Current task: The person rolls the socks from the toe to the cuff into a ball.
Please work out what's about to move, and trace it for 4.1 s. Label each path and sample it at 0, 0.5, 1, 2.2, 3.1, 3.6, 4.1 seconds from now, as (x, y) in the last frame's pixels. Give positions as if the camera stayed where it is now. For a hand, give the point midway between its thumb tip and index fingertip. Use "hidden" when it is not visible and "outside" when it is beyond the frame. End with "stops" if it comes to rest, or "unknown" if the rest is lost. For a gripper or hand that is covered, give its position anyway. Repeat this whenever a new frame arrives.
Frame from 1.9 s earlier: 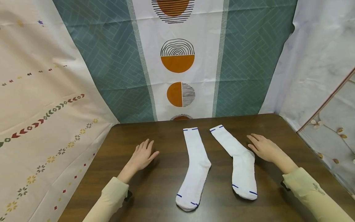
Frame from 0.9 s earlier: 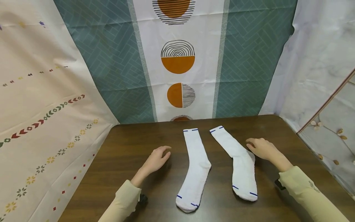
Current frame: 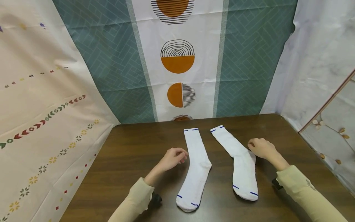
left hand: (185, 155) (192, 159) (204, 167) (224, 168) (237, 175) (240, 185) (234, 184)
right hand: (247, 145) (247, 146) (246, 147) (244, 149) (243, 152) (240, 153) (237, 151)

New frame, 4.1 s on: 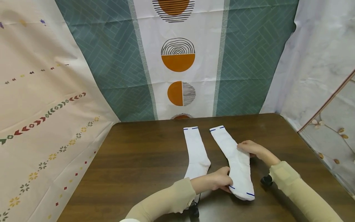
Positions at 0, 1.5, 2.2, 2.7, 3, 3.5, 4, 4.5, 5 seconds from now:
white sock with blue stripes: (237, 159) (233, 156) (223, 155) (213, 155) (210, 156) (205, 159) (199, 161) (197, 160) (196, 160)
left hand: (233, 182) (224, 179) (214, 174) (204, 175) (199, 178) (194, 181) (187, 182) (185, 182) (184, 184)
right hand: (237, 150) (229, 135) (220, 132) (212, 132) (208, 133) (202, 135) (199, 137) (197, 135) (195, 135)

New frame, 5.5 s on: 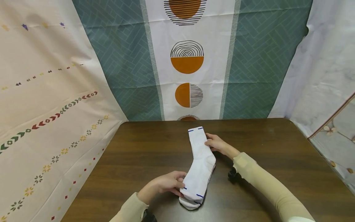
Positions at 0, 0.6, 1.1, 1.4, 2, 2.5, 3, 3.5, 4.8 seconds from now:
left hand: (187, 185) (184, 188) (182, 188) (180, 188) (181, 182) (179, 173) (184, 170) (189, 179) (186, 205)
right hand: (204, 139) (204, 140) (208, 139) (209, 141) (210, 146) (213, 148) (213, 154) (213, 167) (197, 204)

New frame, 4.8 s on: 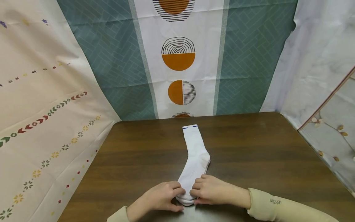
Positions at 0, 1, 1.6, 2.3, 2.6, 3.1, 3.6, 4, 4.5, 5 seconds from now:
white sock with blue stripes: (187, 204) (191, 205) (193, 201) (193, 197) (194, 197) (197, 196) (195, 197) (193, 192) (193, 188) (194, 186)
left hand: (182, 202) (185, 200) (187, 196) (189, 191) (189, 192) (189, 200) (187, 198) (187, 194) (189, 186) (189, 183)
right hand: (193, 200) (195, 202) (196, 199) (195, 193) (195, 192) (196, 190) (198, 194) (197, 198) (197, 191) (198, 189)

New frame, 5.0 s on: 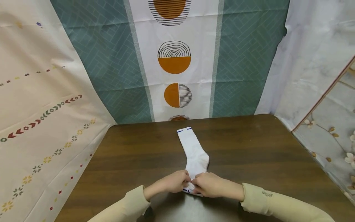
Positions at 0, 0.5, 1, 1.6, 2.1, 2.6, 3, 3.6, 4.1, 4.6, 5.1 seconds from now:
white sock with blue stripes: (190, 189) (191, 189) (192, 188) (189, 188) (190, 187) (191, 186) (193, 185) (192, 184) (191, 181) (192, 180) (194, 179)
left hand: (186, 186) (188, 183) (188, 182) (188, 181) (189, 182) (187, 188) (188, 187) (186, 186) (185, 185) (191, 181) (191, 180)
right hand: (195, 192) (192, 187) (192, 187) (195, 190) (195, 188) (194, 186) (196, 186) (197, 187) (194, 184) stops

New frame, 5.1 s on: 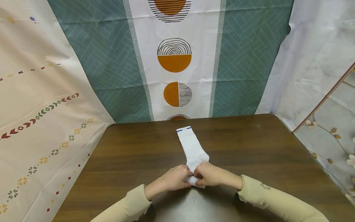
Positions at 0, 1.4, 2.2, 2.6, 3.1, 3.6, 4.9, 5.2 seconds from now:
white sock with blue stripes: (194, 181) (197, 179) (197, 177) (197, 178) (194, 175) (194, 174) (196, 171) (196, 170)
left hand: (190, 182) (189, 179) (189, 175) (189, 176) (191, 173) stops
right hand: (196, 184) (196, 178) (197, 173) (197, 174) (200, 181) (199, 176) (201, 173) (201, 171)

